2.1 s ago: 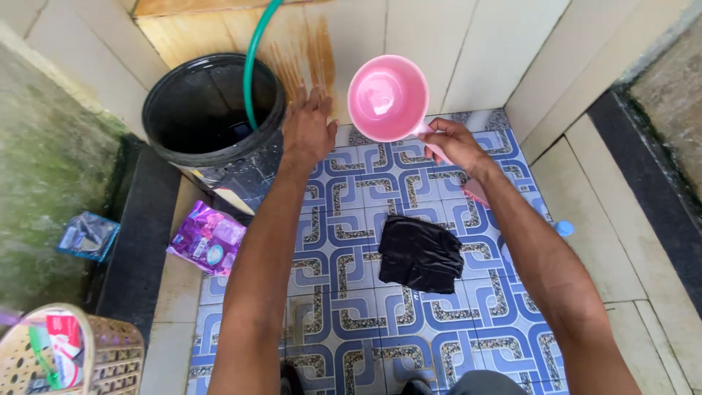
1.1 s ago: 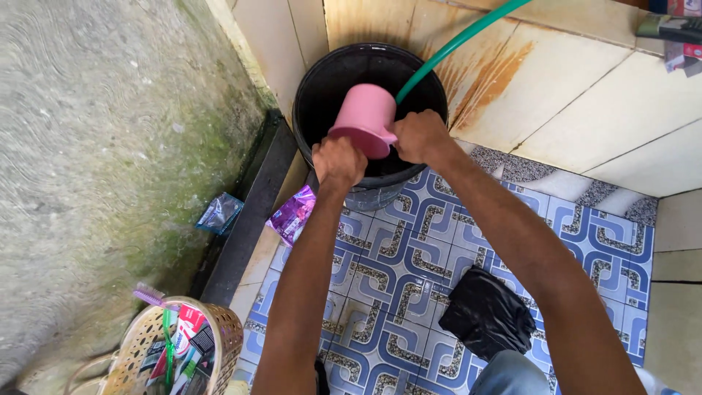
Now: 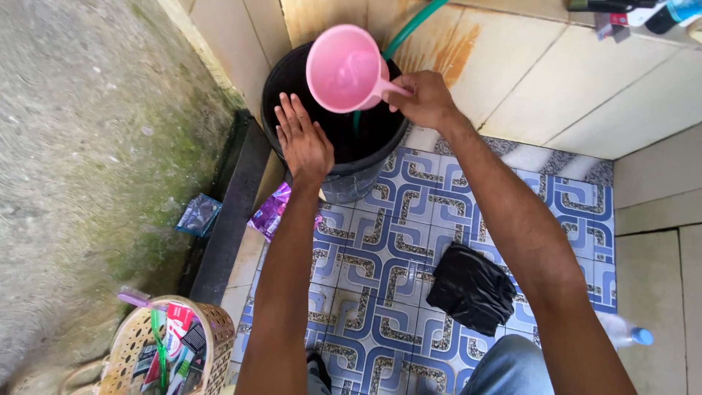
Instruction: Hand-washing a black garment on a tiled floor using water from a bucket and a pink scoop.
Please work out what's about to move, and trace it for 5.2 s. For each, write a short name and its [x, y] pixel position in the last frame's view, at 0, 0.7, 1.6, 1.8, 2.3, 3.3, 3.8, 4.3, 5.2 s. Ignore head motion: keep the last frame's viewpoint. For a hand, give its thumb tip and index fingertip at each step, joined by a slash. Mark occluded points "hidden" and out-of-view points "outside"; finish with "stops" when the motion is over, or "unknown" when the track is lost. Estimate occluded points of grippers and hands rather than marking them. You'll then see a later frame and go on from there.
pink plastic water scoop: [346, 69] [528, 128] [586, 228] [585, 228] [558, 238] [637, 282] [642, 293] [631, 286] [631, 286]
black garment: [472, 289] [472, 289] [480, 301] [482, 303] [480, 285] [478, 269] [473, 268] [473, 263] [385, 184]
left hand: [316, 124]/[292, 95] [498, 184]/[501, 166] [492, 278]/[497, 250] [496, 276]/[501, 250] [508, 287]/[517, 266] [505, 281]/[511, 253] [491, 275]/[490, 244] [492, 266]/[489, 253] [404, 175]/[398, 179]
right hand: [387, 101]/[390, 102] [602, 214]/[606, 204] [608, 280]/[620, 275] [605, 275]/[617, 271] [586, 289]/[593, 283] [636, 289]/[625, 290] [605, 285]/[583, 286] [498, 277]/[526, 249] [404, 177]/[389, 183]

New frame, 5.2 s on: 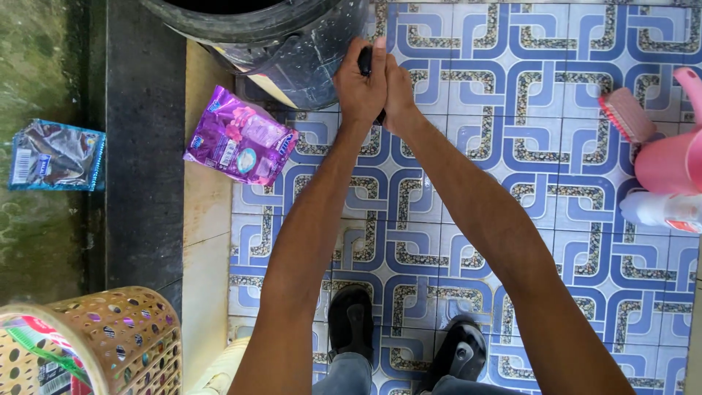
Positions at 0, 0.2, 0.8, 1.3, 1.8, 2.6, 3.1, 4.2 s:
black garment: [369, 72] [356, 76] [359, 82] [377, 102] [542, 126] [614, 157] [588, 153] [535, 197]
left hand: [383, 41]/[376, 52] [365, 44]/[358, 59] [369, 59]/[358, 62] [381, 57]/[369, 68] [588, 64]/[575, 58] [588, 157]/[585, 133] [587, 137]/[594, 117] [514, 171]/[510, 146]
right hand: [388, 50]/[369, 66] [371, 61]/[355, 77] [360, 74]/[348, 84] [382, 66]/[362, 80] [572, 98]/[587, 90] [660, 166]/[687, 132] [606, 158]/[606, 134] [584, 192]/[596, 173]

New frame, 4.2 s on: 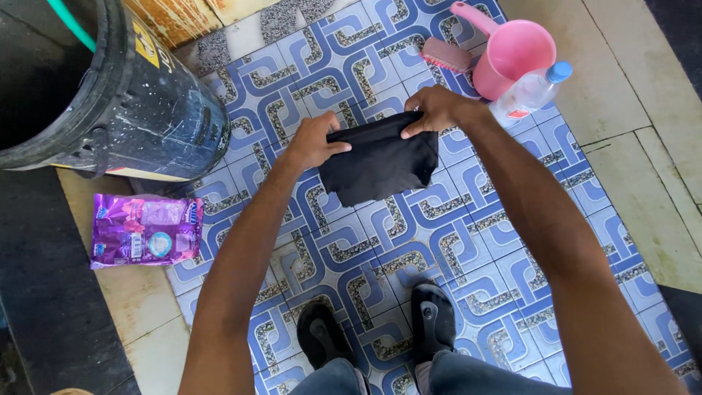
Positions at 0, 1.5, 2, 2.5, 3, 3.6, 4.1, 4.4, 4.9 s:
black garment: [378, 159] [371, 87] [371, 88] [389, 158] [379, 140] [359, 72] [366, 94] [376, 141] [392, 167]
left hand: [350, 149]/[335, 132] [367, 86]/[356, 66] [369, 93]/[359, 72] [387, 169]/[374, 144] [375, 150]/[368, 127] [360, 86]/[349, 58] [367, 116]/[357, 87] [379, 164]/[370, 134] [387, 177]/[383, 143]
right hand: [406, 137]/[410, 117] [375, 85]/[372, 68] [376, 89]/[371, 70] [394, 169]/[388, 146] [384, 150]/[377, 125] [360, 74]/[356, 55] [369, 107]/[364, 85] [382, 156]/[377, 133] [393, 180]/[392, 150]

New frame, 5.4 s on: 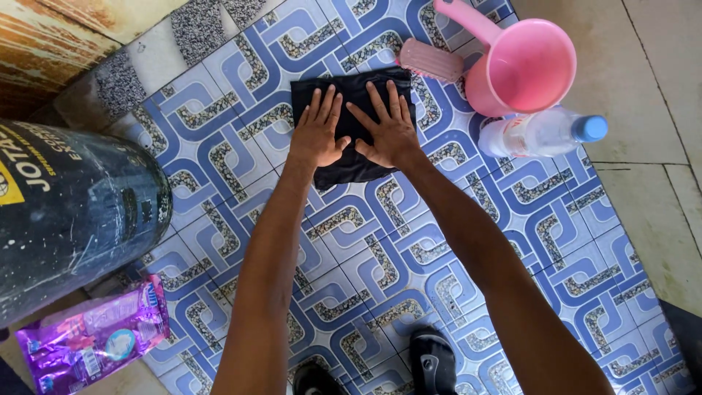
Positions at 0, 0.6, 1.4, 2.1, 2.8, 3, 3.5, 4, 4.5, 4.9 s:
black garment: [352, 125] [349, 122] [336, 182] [304, 116] [310, 135] [322, 179] [323, 130] [313, 74] [316, 110] [320, 186]
left hand: [348, 138]/[339, 93] [348, 145]/[334, 100] [333, 202]/[311, 152] [300, 137]/[284, 80] [311, 164]/[296, 116] [321, 204]/[309, 158] [320, 147]/[312, 96] [313, 93]/[302, 38] [317, 139]/[301, 86] [321, 215]/[307, 168]
right hand: [353, 143]/[349, 105] [355, 147]/[347, 109] [339, 201]/[322, 158] [303, 136]/[291, 89] [311, 159]/[306, 122] [323, 206]/[319, 169] [322, 150]/[321, 107] [313, 94]/[311, 49] [318, 138]/[314, 99] [324, 216]/[317, 178]

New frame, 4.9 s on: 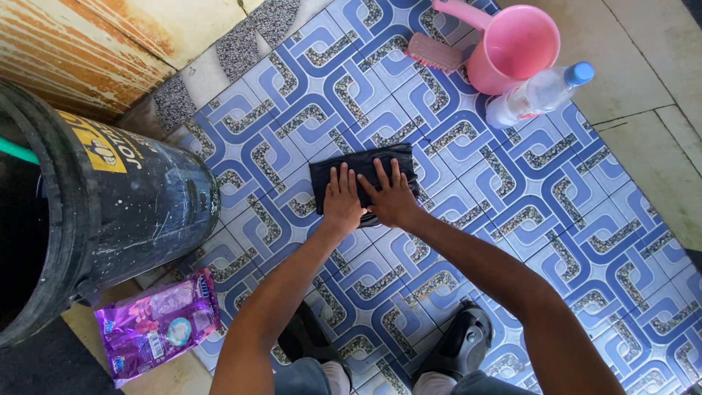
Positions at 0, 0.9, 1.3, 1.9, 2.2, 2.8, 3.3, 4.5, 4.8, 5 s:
black garment: [362, 183] [320, 93] [315, 80] [345, 149] [367, 183] [354, 123] [344, 85] [373, 194] [359, 170] [341, 140]
left hand: [365, 209]/[350, 169] [318, 99]/[304, 65] [313, 82]/[297, 51] [346, 163]/[332, 134] [365, 205]/[355, 165] [352, 139]/[340, 98] [343, 102]/[331, 57] [371, 216]/[364, 180] [358, 184]/[347, 148] [342, 155]/[327, 119]
right hand: [368, 209]/[359, 176] [325, 107]/[313, 72] [321, 97]/[309, 62] [348, 172]/[343, 141] [371, 210]/[366, 175] [361, 143]/[348, 105] [349, 106]/[338, 64] [378, 220]/[371, 183] [363, 190]/[354, 154] [345, 159]/[335, 124]

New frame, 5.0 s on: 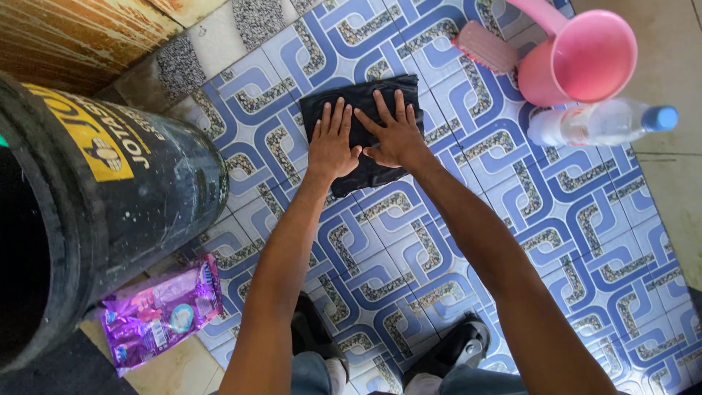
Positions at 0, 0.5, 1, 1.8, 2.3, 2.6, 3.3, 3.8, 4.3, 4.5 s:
black garment: [361, 132] [333, 60] [332, 51] [370, 184] [386, 165] [383, 106] [381, 125] [386, 206] [401, 151] [404, 118]
left hand: [359, 147]/[348, 105] [335, 76]/[315, 27] [333, 66]/[315, 17] [369, 212]/[364, 168] [381, 187]/[380, 136] [378, 130]/[377, 71] [379, 158]/[378, 91] [381, 231]/[384, 179] [394, 180]/[400, 119] [395, 148]/[402, 82]
right hand: [363, 154]/[356, 112] [336, 81]/[325, 34] [337, 73]/[326, 28] [372, 218]/[369, 176] [389, 189]/[386, 147] [387, 132]/[382, 81] [386, 157]/[381, 104] [385, 232]/[390, 192] [400, 177]/[404, 130] [401, 145]/[406, 94]

